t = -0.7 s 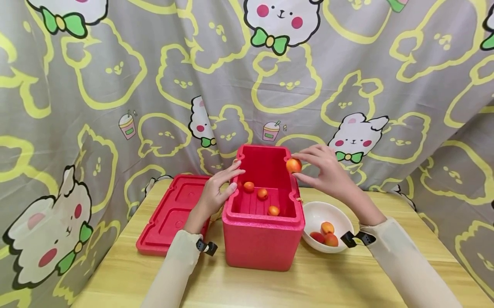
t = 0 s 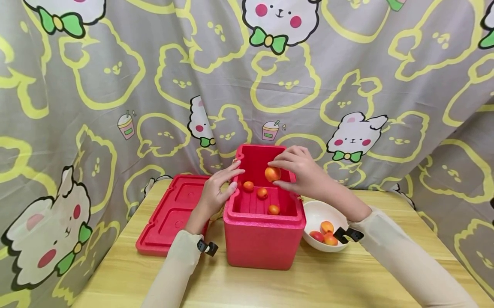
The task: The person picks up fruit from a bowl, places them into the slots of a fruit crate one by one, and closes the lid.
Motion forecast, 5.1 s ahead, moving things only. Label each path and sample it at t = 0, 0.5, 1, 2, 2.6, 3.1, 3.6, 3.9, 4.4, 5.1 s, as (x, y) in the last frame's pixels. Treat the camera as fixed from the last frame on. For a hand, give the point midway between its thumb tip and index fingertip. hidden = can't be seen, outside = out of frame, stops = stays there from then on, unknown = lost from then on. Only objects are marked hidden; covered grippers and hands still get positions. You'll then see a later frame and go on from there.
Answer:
small orange apricot: (272, 174) (266, 183) (245, 206) stops
small red-orange apricot: (316, 236) (316, 236) (316, 236) (316, 236) (316, 236) (316, 236) (316, 236) (315, 232) (310, 224) (312, 222)
right hand: (273, 177) (267, 187) (268, 188) (308, 181) (313, 206) (313, 228) (314, 231) (315, 233) (311, 228) (311, 226)

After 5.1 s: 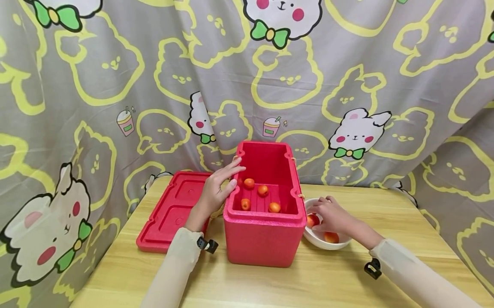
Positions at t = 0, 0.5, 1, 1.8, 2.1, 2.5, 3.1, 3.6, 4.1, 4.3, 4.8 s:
small red-orange apricot: (313, 220) (312, 217) (310, 201) (305, 166) (295, 162) (278, 169) (268, 179) (258, 206) (258, 206) hidden hidden
right hand: (312, 224) (310, 220) (309, 205) (305, 169) (295, 166) (277, 172) (267, 184) (266, 186) (272, 180) (281, 173) (307, 177)

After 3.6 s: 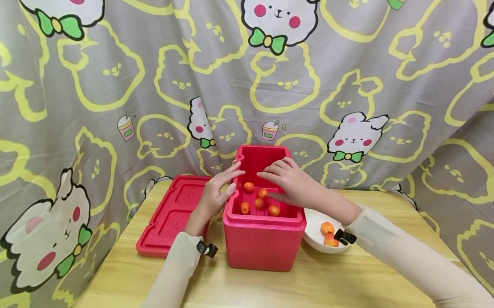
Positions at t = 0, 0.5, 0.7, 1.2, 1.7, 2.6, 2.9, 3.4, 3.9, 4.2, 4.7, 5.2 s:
small orange apricot: (327, 228) (327, 228) (327, 228) (327, 228) (327, 228) (326, 226) (325, 224) (324, 223) (322, 221) (320, 221) (316, 213) (317, 197)
right hand: (264, 190) (271, 183) (280, 176) (305, 180) (319, 203) (325, 224) (325, 225) (324, 225) (322, 224) (320, 224) (316, 216) (318, 200)

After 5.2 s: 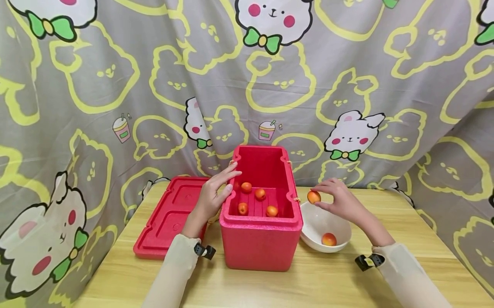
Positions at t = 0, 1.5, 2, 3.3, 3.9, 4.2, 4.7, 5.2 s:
small orange apricot: (314, 197) (288, 178) (280, 186) (257, 214) stops
right hand: (315, 200) (290, 182) (280, 191) (280, 184) (311, 173) (313, 179) (314, 216) (326, 236)

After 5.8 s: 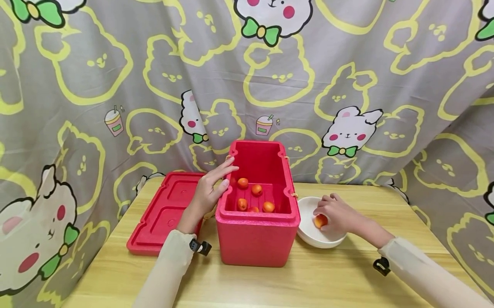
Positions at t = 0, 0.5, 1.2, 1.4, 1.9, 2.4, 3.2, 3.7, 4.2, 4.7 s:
small yellow-red apricot: (320, 221) (314, 210) (317, 168) (320, 160) (301, 159) (271, 172) (262, 178) (255, 210) stops
right hand: (320, 224) (314, 213) (318, 171) (322, 163) (305, 164) (272, 175) (262, 182) (263, 183) (263, 182) (261, 173)

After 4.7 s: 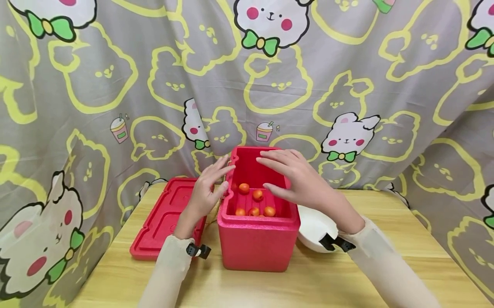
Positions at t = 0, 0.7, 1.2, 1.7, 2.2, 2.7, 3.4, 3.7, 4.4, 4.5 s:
red foam crate lid: (171, 218) (171, 218) (171, 218) (171, 218) (176, 218) (169, 206) (178, 145) (220, 125) (267, 105) (269, 105)
left hand: (231, 176) (177, 171) (158, 186) (151, 207) (152, 218) (140, 206) (140, 154) (180, 133) (221, 119) (221, 120)
right hand: (261, 176) (197, 192) (167, 202) (190, 218) (193, 226) (188, 216) (212, 166) (260, 146) (302, 131) (304, 129)

